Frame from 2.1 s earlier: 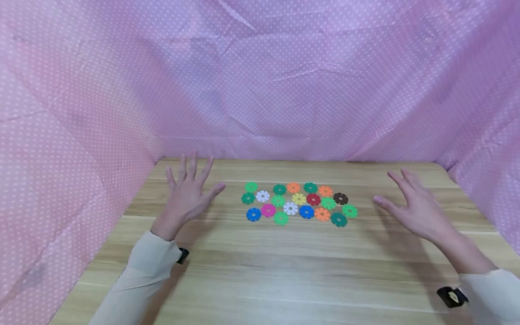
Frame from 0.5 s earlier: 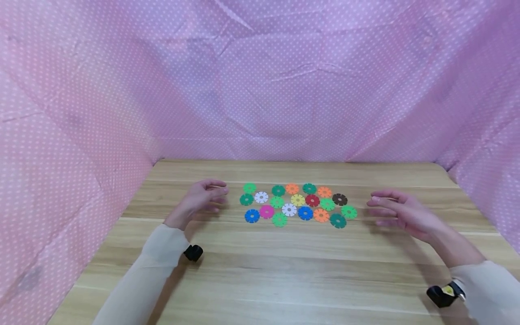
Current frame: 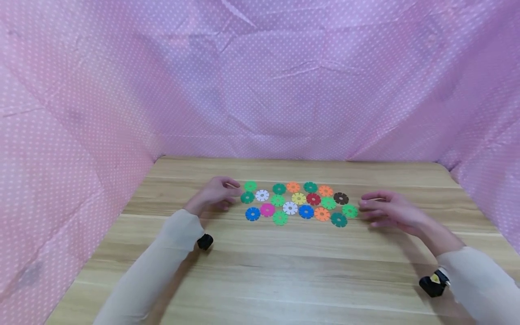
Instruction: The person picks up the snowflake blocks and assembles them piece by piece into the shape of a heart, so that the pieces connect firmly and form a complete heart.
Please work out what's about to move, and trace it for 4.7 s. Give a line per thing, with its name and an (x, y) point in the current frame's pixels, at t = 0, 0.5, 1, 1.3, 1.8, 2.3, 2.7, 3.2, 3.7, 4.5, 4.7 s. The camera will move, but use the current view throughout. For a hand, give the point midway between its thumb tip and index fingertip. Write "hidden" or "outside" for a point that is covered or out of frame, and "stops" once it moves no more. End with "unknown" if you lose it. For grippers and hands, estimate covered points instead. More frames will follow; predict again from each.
dark green snowflake block: (247, 198) (247, 198) (248, 197) (248, 197) (246, 195) (246, 195) (250, 190) (266, 185) (282, 188) (292, 191) (292, 191)
light green snowflake block: (350, 211) (350, 211) (348, 210) (348, 210) (349, 211) (351, 212) (352, 211) (340, 197) (316, 194) (307, 198) (307, 198)
left hand: (238, 191) (243, 194) (244, 198) (244, 198) (241, 197) (241, 194) (244, 191) (261, 186) (276, 190) (285, 190) (285, 191)
right hand: (365, 203) (354, 205) (350, 210) (350, 212) (351, 213) (355, 212) (356, 214) (344, 200) (321, 199) (312, 201) (311, 201)

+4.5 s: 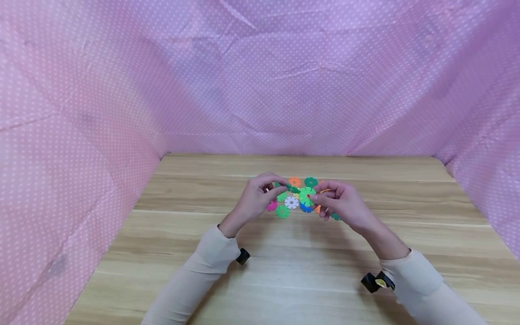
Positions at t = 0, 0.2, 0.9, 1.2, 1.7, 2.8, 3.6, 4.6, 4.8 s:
dark green snowflake block: (293, 190) (293, 189) (293, 192) (294, 193) (294, 193) (294, 183) (279, 181) (264, 177) (266, 178)
light green snowflake block: (307, 196) (307, 196) (303, 198) (303, 199) (302, 199) (300, 192) (287, 190) (272, 186) (273, 186)
left hand: (287, 188) (287, 188) (288, 191) (290, 191) (290, 191) (286, 198) (284, 195) (267, 189) (269, 190)
right hand: (312, 197) (311, 198) (307, 200) (307, 201) (304, 200) (306, 196) (315, 190) (337, 212) (338, 213)

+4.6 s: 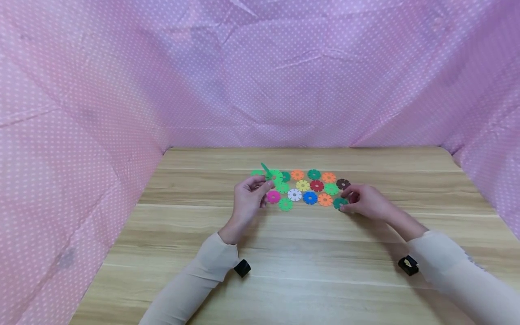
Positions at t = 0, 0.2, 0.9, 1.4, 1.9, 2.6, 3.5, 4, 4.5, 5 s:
dark green snowflake block: (266, 170) (268, 170) (275, 170) (286, 170) (292, 171) stops
light green snowflake block: (275, 178) (276, 178) (283, 178) (292, 179) (300, 181) stops
dark green snowflake block: (340, 204) (341, 204) (337, 199) (328, 181) (316, 174) (314, 176) stops
left hand: (270, 182) (271, 182) (279, 182) (289, 183) (295, 185) stops
right hand: (341, 204) (342, 204) (342, 197) (334, 179) (324, 172) (320, 174) (318, 172) stops

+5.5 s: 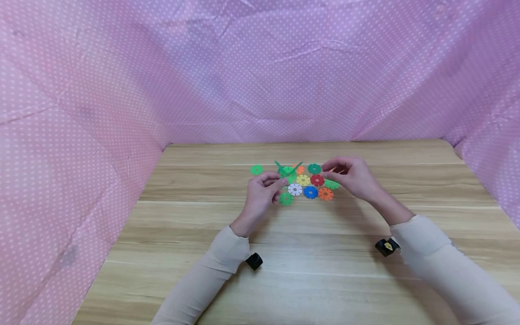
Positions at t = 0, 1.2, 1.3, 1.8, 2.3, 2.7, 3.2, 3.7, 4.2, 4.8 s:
orange snowflake block: (326, 194) (326, 195) (326, 195) (328, 198) (328, 193) (320, 173) (314, 163) (311, 161) (308, 158) (308, 159)
right hand: (322, 173) (327, 196) (327, 196) (330, 198) (329, 190) (323, 170) (317, 159) (314, 157) stops

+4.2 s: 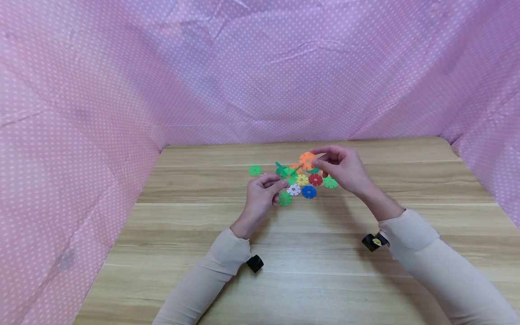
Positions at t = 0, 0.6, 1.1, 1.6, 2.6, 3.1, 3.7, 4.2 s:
dark green snowflake block: (280, 169) (281, 170) (280, 171) (281, 171) (296, 176) (294, 195) (282, 192) (276, 192)
light green snowflake block: (288, 176) (290, 178) (289, 178) (290, 178) (303, 179) (308, 193) (295, 190) (289, 190)
dark green snowflake block: (298, 169) (299, 170) (297, 170) (298, 170) (306, 169) (304, 183) (292, 180) (287, 179)
orange snowflake block: (308, 161) (308, 161) (305, 162) (305, 162) (310, 158) (301, 170) (289, 167) (285, 168)
left hand: (285, 181) (285, 182) (284, 183) (286, 181) (270, 175) (291, 176) (286, 173) (280, 173)
right hand: (312, 159) (312, 158) (308, 159) (309, 158) (315, 155) (303, 166) (312, 163) (332, 177)

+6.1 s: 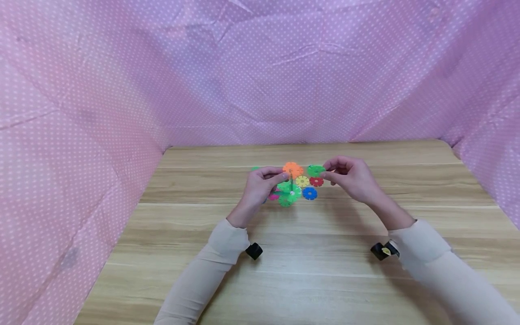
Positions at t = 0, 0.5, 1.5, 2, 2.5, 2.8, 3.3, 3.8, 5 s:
light green snowflake block: (293, 192) (294, 194) (291, 199) (290, 202) (291, 201) (290, 201) (291, 200) (284, 199) (286, 199)
dark green snowflake block: (292, 181) (293, 183) (291, 187) (290, 190) (290, 189) (289, 189) (290, 188) (283, 188) (285, 188)
orange snowflake block: (291, 170) (293, 171) (291, 175) (290, 176) (290, 177) (289, 176) (289, 175) (283, 176) (283, 176)
light green snowflake block: (316, 171) (311, 171) (306, 176) (304, 178) (304, 177) (303, 177) (301, 176) (294, 177) (295, 177)
left hand: (286, 174) (287, 176) (286, 179) (285, 181) (285, 181) (285, 180) (284, 181) stops
right hand: (321, 175) (316, 174) (310, 180) (310, 184) (309, 184) (308, 184) (308, 179) (317, 168) (314, 168)

